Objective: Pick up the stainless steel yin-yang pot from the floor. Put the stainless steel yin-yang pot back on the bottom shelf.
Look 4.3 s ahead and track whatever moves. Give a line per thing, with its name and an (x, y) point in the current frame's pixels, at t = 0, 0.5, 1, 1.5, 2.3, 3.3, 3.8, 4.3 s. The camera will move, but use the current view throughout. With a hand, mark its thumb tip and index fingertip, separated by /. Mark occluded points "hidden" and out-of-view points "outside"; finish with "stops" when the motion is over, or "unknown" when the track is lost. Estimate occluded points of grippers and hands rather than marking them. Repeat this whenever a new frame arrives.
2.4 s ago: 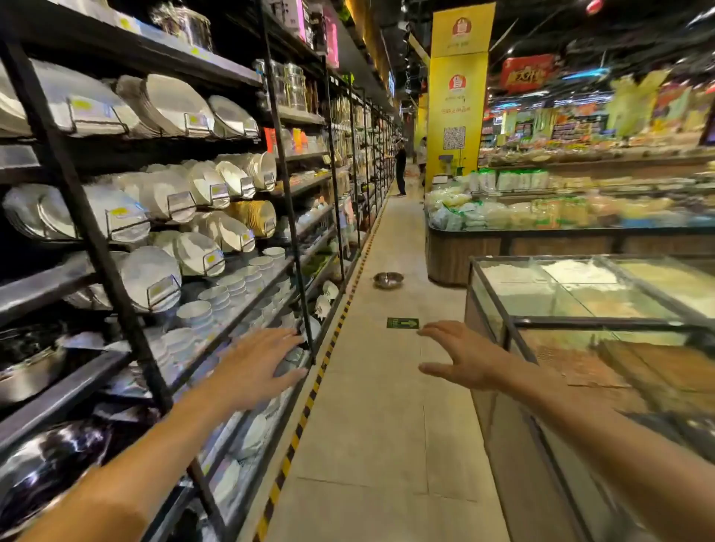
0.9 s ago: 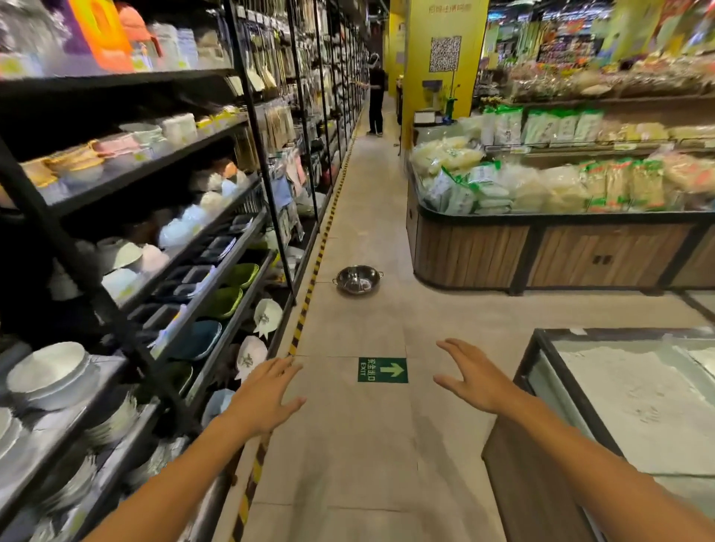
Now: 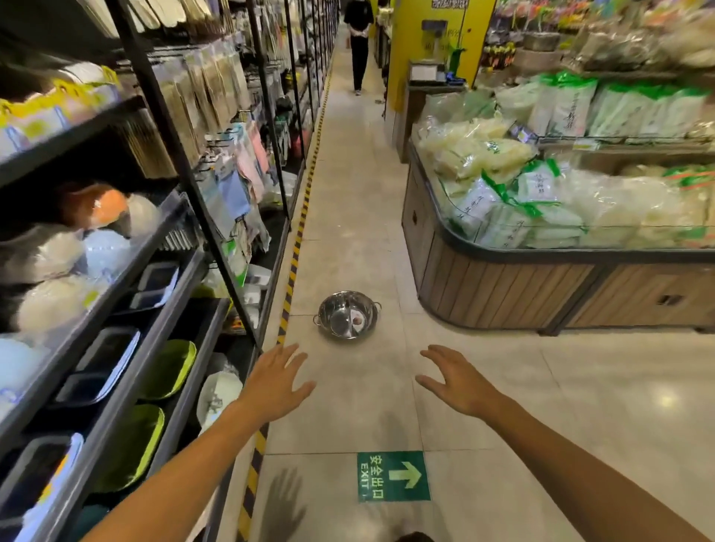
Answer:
stainless steel yin-yang pot: (347, 315) (347, 315) (347, 315) (347, 315) (347, 306) (324, 178) (311, 193) (332, 258)
left hand: (314, 379)/(305, 350) (333, 268)/(321, 261) (330, 244)/(317, 251) (333, 302)/(322, 306) (327, 314)/(312, 311) (289, 189)/(270, 180) (291, 209)/(264, 206) (351, 292)/(334, 303)
right hand: (418, 377)/(424, 352) (389, 263)/(393, 256) (383, 245)/(387, 242) (376, 299)/(379, 293) (370, 302)/(375, 295) (355, 167)/(360, 159) (328, 177)/(322, 169) (316, 223)/(296, 216)

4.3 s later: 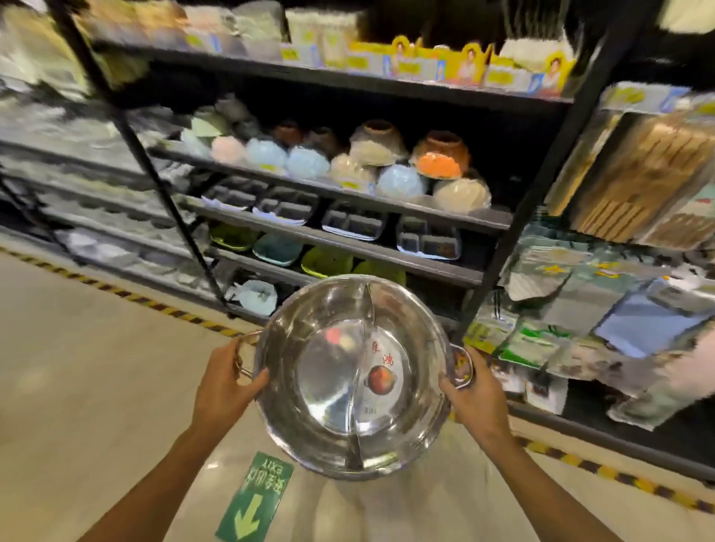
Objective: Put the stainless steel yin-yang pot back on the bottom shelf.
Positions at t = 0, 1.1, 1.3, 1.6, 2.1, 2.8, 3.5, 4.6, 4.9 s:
stainless steel yin-yang pot: (353, 377) outside outside outside outside outside outside outside outside
left hand: (271, 372)/(255, 338) outside outside outside outside outside outside outside outside
right hand: (439, 373)/(464, 347) (16, 285)/(28, 261) outside outside outside outside outside outside (5, 210)/(13, 203)

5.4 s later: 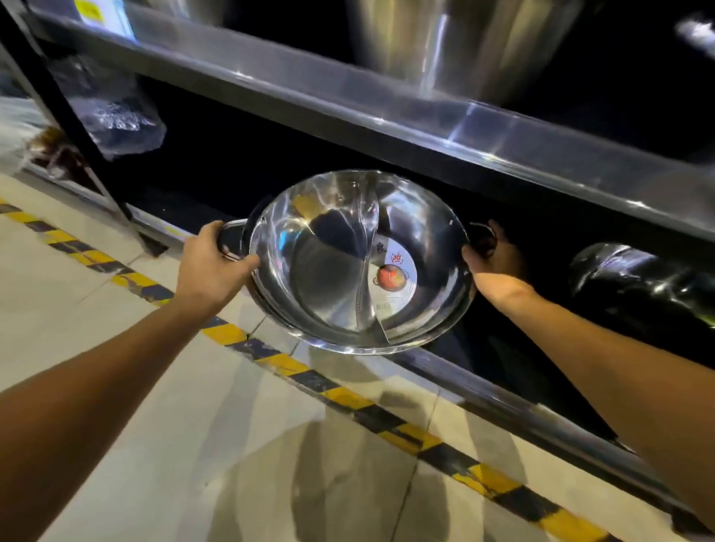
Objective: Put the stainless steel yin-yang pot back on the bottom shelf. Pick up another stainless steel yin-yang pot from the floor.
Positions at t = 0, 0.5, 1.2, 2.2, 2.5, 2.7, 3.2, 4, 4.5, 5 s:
stainless steel yin-yang pot: (360, 263) (402, 257) (401, 259) (410, 251) stops
left hand: (258, 257)/(233, 228) (316, 244)/(292, 224) (332, 255)/(297, 225) (370, 303)/(329, 255) (374, 297)/(337, 249) (373, 304)/(338, 256) (375, 300)/(348, 253) (316, 290)/(300, 247) unknown
right hand: (461, 246)/(487, 222) (491, 247)/(516, 233) (476, 276)/(515, 252) (452, 318)/(489, 303) (462, 310)/(496, 289) (452, 322)/(485, 294) (451, 317)/(490, 284) (353, 292)/(360, 253) outside unknown

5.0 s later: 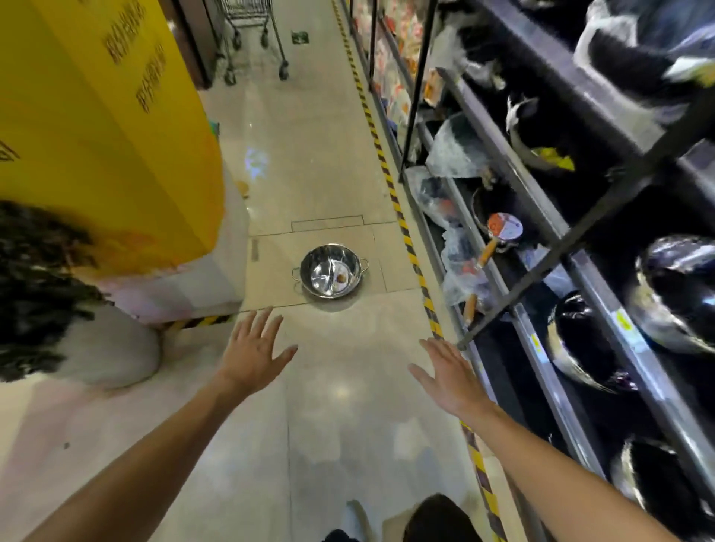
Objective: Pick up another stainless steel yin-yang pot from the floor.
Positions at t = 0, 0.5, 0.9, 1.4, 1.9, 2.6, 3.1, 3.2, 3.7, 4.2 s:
stainless steel yin-yang pot: (331, 272) (331, 272) (331, 272) (331, 272) (330, 269) (332, 169) (354, 157) (364, 168) (410, 258) (446, 407)
left hand: (299, 343)/(279, 314) (299, 244)/(279, 239) (294, 216)/(279, 211) (303, 262)/(292, 257) (309, 280)/(293, 269) (299, 166)/(284, 152) (308, 155)/(295, 126) (315, 165)/(303, 134) (359, 233)/(356, 198) (406, 342)/(420, 306)
right hand: (413, 363)/(424, 338) (392, 250)/(400, 240) (378, 212)/(385, 205) (360, 253)/(368, 246) (357, 272)/(368, 260) (369, 182)/(382, 171) (401, 175)/(425, 161) (411, 187)/(436, 172) (464, 297)/(505, 292) (487, 496)/(548, 515)

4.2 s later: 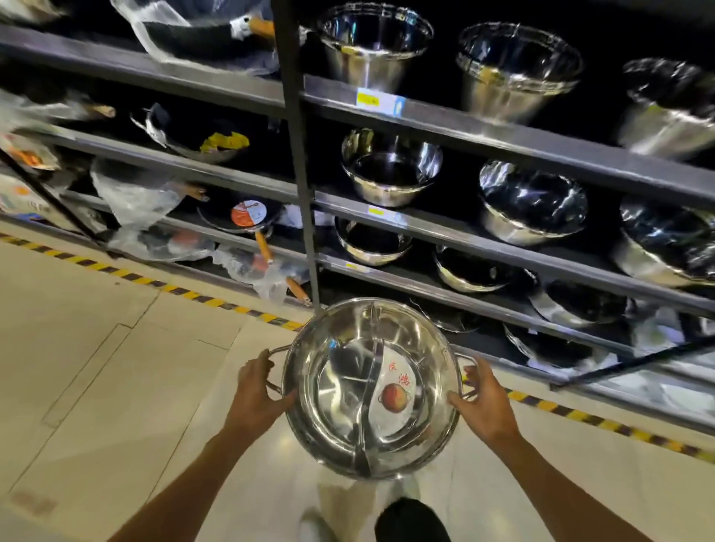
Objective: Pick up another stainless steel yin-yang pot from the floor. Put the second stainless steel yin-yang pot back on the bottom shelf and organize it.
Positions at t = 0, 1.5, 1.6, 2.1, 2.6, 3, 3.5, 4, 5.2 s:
stainless steel yin-yang pot: (372, 388) (365, 310) (367, 305) (368, 295) (368, 292) (364, 291) (364, 290) (366, 293) (363, 281)
left hand: (301, 392)/(275, 353) (336, 320)/(328, 310) (338, 315)/(331, 307) (336, 301)/(323, 290) (334, 295)/(323, 285) (330, 291)/(322, 281) (338, 294)/(326, 283) (360, 321)/(353, 306) (352, 304)/(346, 291)
right hand: (442, 396)/(466, 360) (399, 303)/(409, 289) (400, 299)/(410, 291) (401, 292)/(413, 285) (397, 293)/(401, 290) (390, 298)/(406, 282) (389, 297)/(404, 283) (380, 316)/(390, 300) (377, 312)/(383, 294)

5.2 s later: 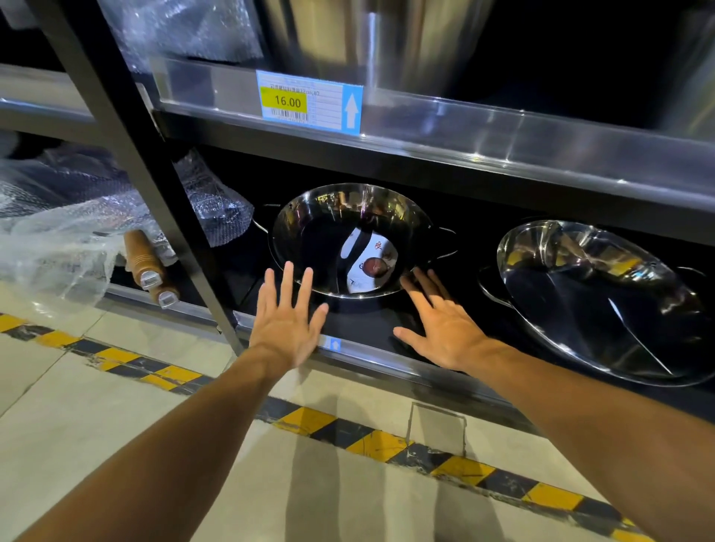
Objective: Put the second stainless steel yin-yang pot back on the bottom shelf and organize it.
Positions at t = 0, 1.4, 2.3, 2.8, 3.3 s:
stainless steel yin-yang pot: (603, 302) (632, 304) (621, 301) (627, 301) (627, 301)
left hand: (321, 305)/(303, 268) (575, 382)/(576, 331) (557, 361)/(534, 304) (570, 370)/(551, 313) (563, 359)/(553, 308)
right hand: (396, 325)/(408, 274) (641, 349)/(654, 318) (664, 418)/(693, 348) (674, 410)/(700, 347) (679, 409)/(697, 349)

